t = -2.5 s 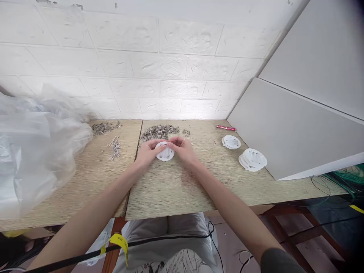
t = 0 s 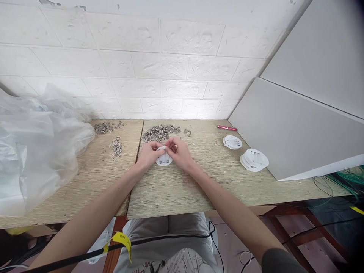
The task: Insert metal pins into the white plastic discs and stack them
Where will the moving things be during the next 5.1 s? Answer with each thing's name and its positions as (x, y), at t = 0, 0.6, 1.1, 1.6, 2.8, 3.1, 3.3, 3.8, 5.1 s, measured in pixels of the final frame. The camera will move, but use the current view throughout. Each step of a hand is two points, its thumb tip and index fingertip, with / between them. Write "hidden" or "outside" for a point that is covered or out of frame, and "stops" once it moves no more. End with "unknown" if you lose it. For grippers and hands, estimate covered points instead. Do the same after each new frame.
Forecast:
white plastic disc: (164, 156) (170, 145) (165, 143) stops
thin wooden stick: hidden hidden (175, 140) (171, 145) (173, 149) stops
left hand: (167, 150)/(164, 150) (169, 144)/(171, 137) (162, 135)/(167, 137) (162, 136)/(165, 140) (165, 139)/(168, 142) (164, 138)/(167, 142) (164, 137)/(167, 143) (166, 139)/(169, 143) (164, 136)/(164, 143)
right hand: (166, 147)/(166, 147) (173, 138)/(175, 139) (179, 131)/(174, 139) (170, 146)/(170, 152) (172, 149)/(172, 157) (172, 148)/(168, 151) stops

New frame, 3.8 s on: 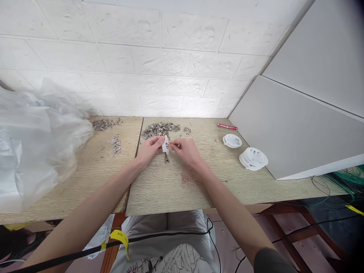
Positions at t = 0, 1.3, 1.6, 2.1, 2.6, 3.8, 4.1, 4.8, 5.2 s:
left hand: (166, 137)/(168, 141) (163, 134)/(164, 140) (164, 135)/(164, 139) (167, 141)/(165, 141) (167, 139)/(166, 139) (165, 140)/(166, 135) (169, 142)/(166, 141) (167, 145)/(163, 145) (166, 143)/(164, 145)
right hand: (172, 145)/(168, 147) (172, 146)/(169, 149) (173, 146)/(170, 149) (174, 147)/(172, 151) (173, 147)/(169, 150) (170, 140)/(170, 139) (169, 141)/(168, 141) stops

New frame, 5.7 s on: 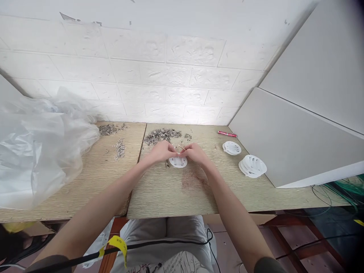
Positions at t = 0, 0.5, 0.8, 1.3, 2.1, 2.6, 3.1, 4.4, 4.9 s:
thin wooden stick: (181, 149) (184, 150) (183, 152) (182, 153) (183, 149) (184, 150) (185, 150) (170, 148) (170, 149)
left hand: (181, 157)/(178, 158) (179, 160)/(175, 162) (179, 159)/(174, 161) (180, 159)/(175, 161) (129, 140)/(133, 140) (125, 141)/(128, 143) (125, 139)/(128, 141) (165, 151)/(165, 147) (166, 150)/(165, 146)
right hand: (180, 156)/(182, 157) (184, 160)/(192, 156) (183, 161)/(187, 160) (180, 161)/(188, 160) (182, 152)/(185, 155) (182, 152)/(185, 155) (182, 152)/(185, 154) (167, 151)/(168, 154) (166, 152)/(167, 155)

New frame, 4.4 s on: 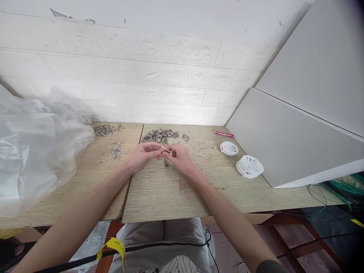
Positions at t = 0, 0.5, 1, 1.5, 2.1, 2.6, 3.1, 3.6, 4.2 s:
white plastic disc: hidden hidden (176, 158) (173, 159) (178, 145) (177, 144) (165, 151) stops
thin wooden stick: (167, 149) (166, 150) (179, 142) (179, 150) (187, 135) (189, 133) (175, 142) (174, 146) (172, 146)
left hand: (162, 152)/(162, 148) (163, 151)/(162, 147) (161, 147)/(161, 143) (170, 166)/(173, 151) (163, 150)/(164, 154) (165, 154)/(169, 152) (165, 156)/(166, 140) (165, 153)/(164, 142) (167, 153)/(169, 146)
right hand: (163, 152)/(164, 155) (162, 153)/(163, 157) (174, 144)/(176, 148) (176, 153)/(179, 156) (183, 138)/(184, 141) (182, 136)/(183, 140) (169, 144)/(170, 147) (170, 145)/(171, 149) (168, 148)/(174, 152)

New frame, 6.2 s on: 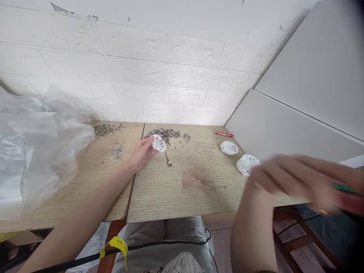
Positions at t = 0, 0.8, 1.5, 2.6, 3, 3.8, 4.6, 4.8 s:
white plastic disc: (159, 143) (163, 149) (154, 142) (157, 148) (158, 150) (158, 148) (161, 150) (161, 150)
slim metal tool: (168, 159) (168, 159) (167, 154) (172, 151) stops
left hand: (154, 135)/(161, 137) (162, 142)/(168, 143) (151, 133)/(158, 136) (156, 136)/(163, 143) (159, 141)/(165, 147) (157, 138)/(164, 146) (160, 141)/(166, 146) (162, 143)/(167, 146)
right hand: (244, 224)/(242, 204) (168, 145)/(169, 148) (164, 156)/(168, 158) (167, 150)/(164, 151) (170, 151)/(166, 154) (170, 149)/(165, 150) (169, 149)/(167, 153) (170, 150)/(168, 154)

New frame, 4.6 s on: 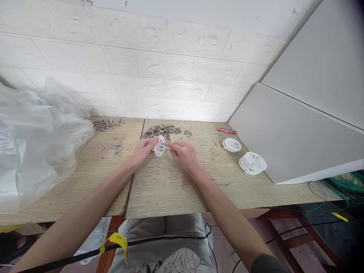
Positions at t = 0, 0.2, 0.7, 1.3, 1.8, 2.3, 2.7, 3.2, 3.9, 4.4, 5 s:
left hand: (159, 136)/(166, 142) (161, 139)/(167, 142) (159, 136)/(167, 141) (161, 137)/(168, 143) (164, 142)/(169, 145) (159, 138)/(166, 141) (157, 135)/(165, 143) (158, 135)/(166, 144) (161, 140)/(166, 147) (156, 134)/(165, 141) (156, 133)/(166, 139)
right hand: (169, 146)/(167, 149) (170, 146)/(167, 151) (170, 146)/(166, 148) (171, 146)/(168, 149) (171, 147)/(168, 151) (169, 146)/(165, 147) (169, 146)/(165, 148) (168, 148)/(165, 151) (168, 149)/(166, 153) (170, 145)/(170, 151) (177, 149)/(174, 150)

